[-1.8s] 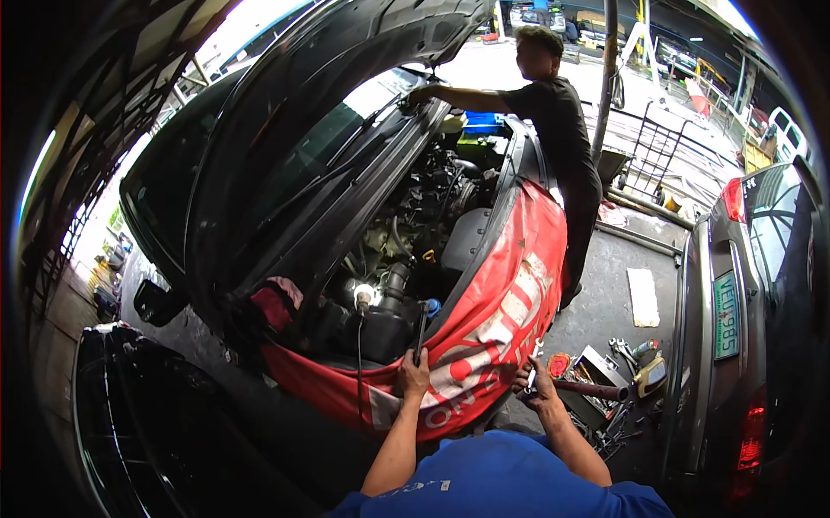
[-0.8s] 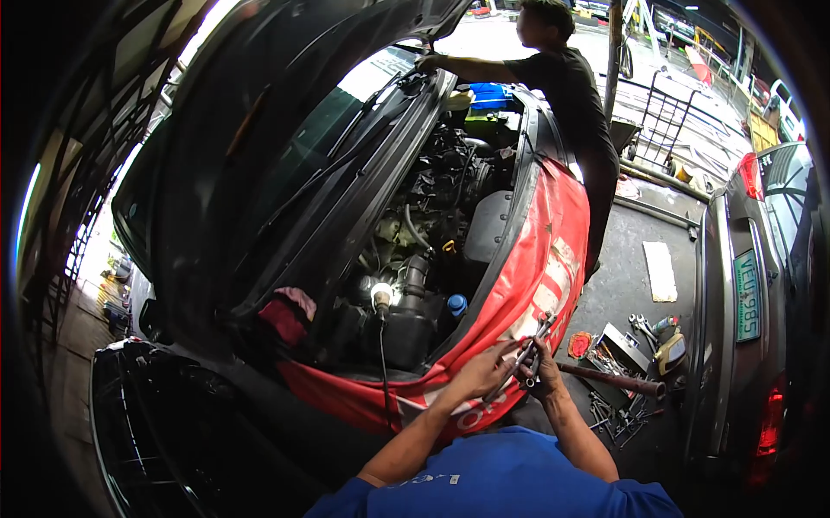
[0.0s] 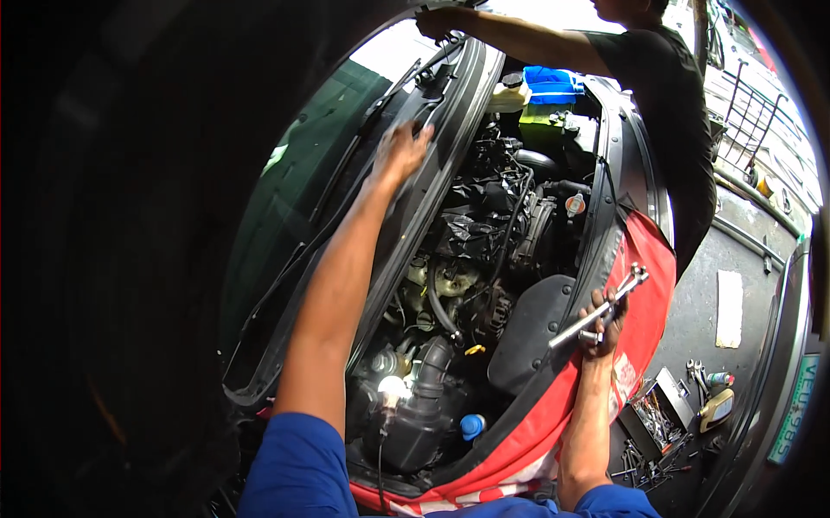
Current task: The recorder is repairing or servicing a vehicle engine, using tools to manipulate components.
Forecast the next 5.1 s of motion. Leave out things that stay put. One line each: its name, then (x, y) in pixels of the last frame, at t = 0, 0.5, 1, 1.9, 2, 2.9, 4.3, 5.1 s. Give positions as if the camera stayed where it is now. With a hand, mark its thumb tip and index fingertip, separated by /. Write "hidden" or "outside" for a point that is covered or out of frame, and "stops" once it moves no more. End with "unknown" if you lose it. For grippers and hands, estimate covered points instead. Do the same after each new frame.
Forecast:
long steel socket wrench handle: (595, 312) (595, 344) (600, 328) (597, 325) (595, 324) (590, 294) outside outside
bunch of small chrome wrenches: (606, 319) (606, 330) (612, 316) (611, 312) (609, 311) (604, 299) outside outside
red, pink and black rag: (282, 420) (282, 420) (282, 420) (282, 420) (282, 420) (282, 420) (415, 492) outside
left hand: (430, 125)/(417, 120) (402, 49)/(403, 44) (428, 60)/(426, 57) (546, 88)/(554, 91) (531, 67)/(539, 73) (445, 463)/(438, 450) (422, 486)/(418, 482) outside
right hand: (628, 295)/(612, 298) (627, 314)/(611, 326) (630, 303)/(614, 311) (627, 303)/(612, 309) (624, 303)/(609, 311) (623, 274)/(609, 278) outside outside

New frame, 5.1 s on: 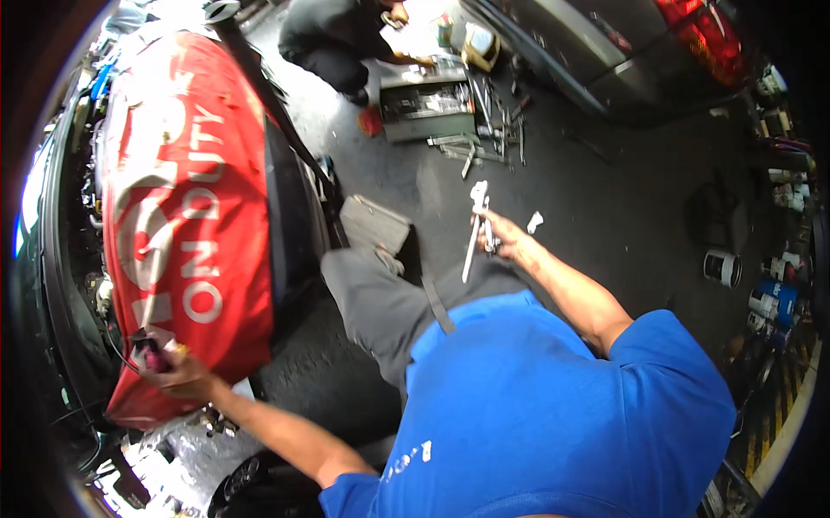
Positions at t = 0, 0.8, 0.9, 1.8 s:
long steel socket wrench handle: (473, 237) (518, 206) (526, 192) (487, 150)
bunch of small chrome wrenches: (488, 227) (533, 202) (540, 187) (483, 134)
red, pink and black rag: (156, 354) (390, 294) (398, 255) (451, 314)
left hand: (162, 342)/(148, 346) (383, 271)/(389, 283) (391, 233)/(391, 244) (441, 303)/(443, 318)
right hand: (474, 208)/(473, 222) (527, 181)/(522, 192) (533, 169)/(531, 181) (479, 134)/(486, 144)

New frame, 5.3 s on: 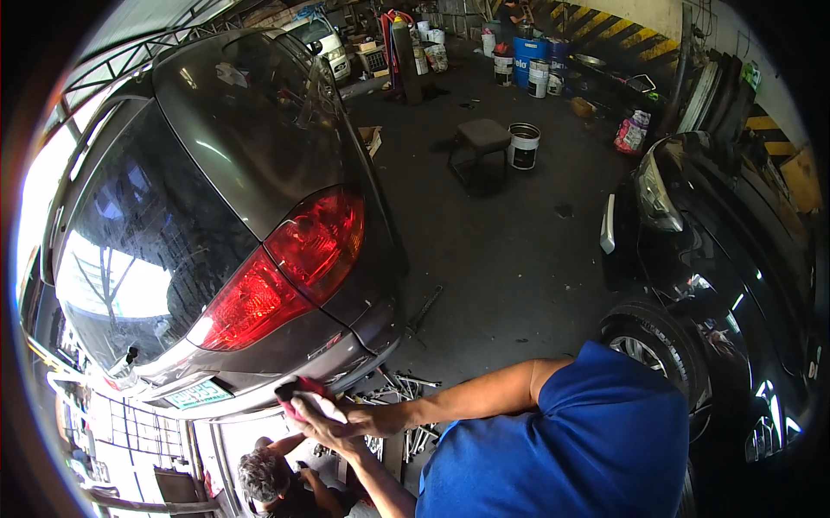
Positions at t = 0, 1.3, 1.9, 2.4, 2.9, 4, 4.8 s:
red, pink and black rag: (311, 400) (321, 417) (348, 399) (311, 459) (330, 483) outside (328, 504)
left hand: (305, 405)/(291, 393) (323, 418)/(297, 415) (371, 404)/(346, 389) outside/(290, 501) (333, 493)/(309, 479) outside (316, 510)/(303, 503)
right hand: (333, 432)/(308, 393) (352, 440)/(344, 452) (332, 394)/(318, 390) (277, 436)/(281, 466) (307, 464)/(311, 473) (294, 506)/outside (277, 471)/(269, 498)

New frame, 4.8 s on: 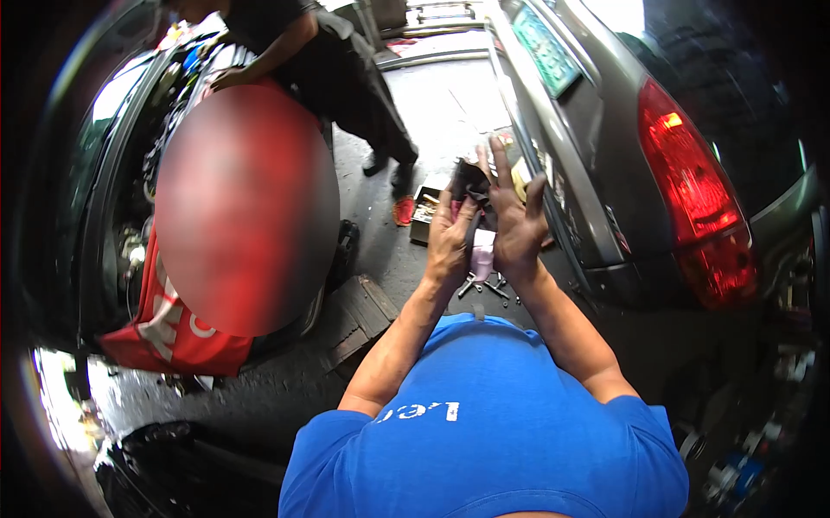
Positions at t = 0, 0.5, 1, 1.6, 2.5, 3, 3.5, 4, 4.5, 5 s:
red, pink and black rag: (475, 210) (446, 213) (437, 215) (573, 221) (582, 258) (587, 272) (582, 273) (589, 272) (601, 292) (592, 301)
left hand: (470, 195)/(474, 176) (423, 196)/(443, 177) (446, 223)/(439, 192) (550, 235)/(558, 221) (540, 252)/(565, 248) (562, 282)/(571, 257) (563, 265)/(567, 255) (568, 297)/(570, 274) (573, 323)/(575, 305) (567, 335)/(567, 323)
right hand: (555, 178)/(493, 141) (484, 222)/(445, 179) (452, 221)/(444, 179) (585, 217)/(592, 196) (585, 244)/(597, 221) (603, 259)/(612, 236) (599, 258)/(610, 239) (598, 259)/(615, 238) (618, 282)/(613, 269) (609, 282)/(596, 277)

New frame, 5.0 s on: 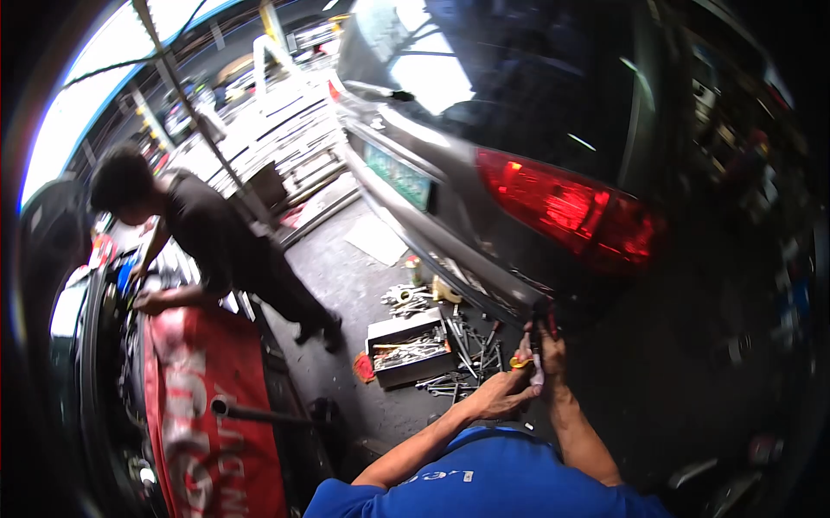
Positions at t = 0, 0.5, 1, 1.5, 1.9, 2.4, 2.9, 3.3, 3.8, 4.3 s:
red, pink and black rag: (536, 350) (490, 354) (496, 329) (481, 350) (447, 326) (434, 337) (400, 318) (398, 330) (466, 349) (400, 358)
left hand: (535, 387)/(531, 378) (503, 364)/(494, 328) (510, 360)/(487, 318) (501, 342)/(489, 309) (429, 301)/(445, 308) (413, 308)/(434, 311) (376, 305)/(399, 296) (363, 333)/(392, 299) (434, 321)/(444, 320) (380, 350)/(397, 325)
right hand: (537, 326)/(526, 330) (492, 339)/(482, 336) (496, 310)/(488, 299) (505, 330)/(479, 312) (480, 331)/(443, 339) (464, 356)/(434, 342) (496, 286)/(429, 293) (499, 285)/(440, 291) (437, 341)/(419, 330) (401, 371)/(384, 338)

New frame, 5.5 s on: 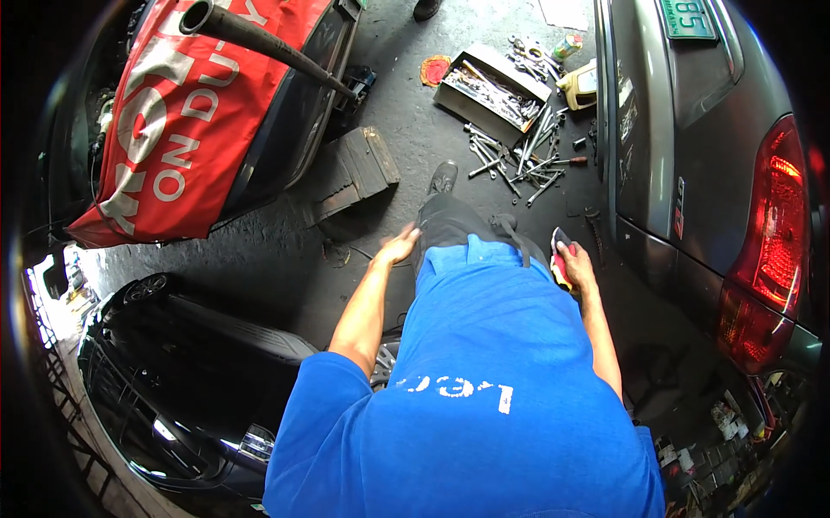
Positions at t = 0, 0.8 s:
red, pink and black rag: (562, 259) (790, 284)
right hand: (557, 240)/(562, 246) (813, 277)/(810, 250)

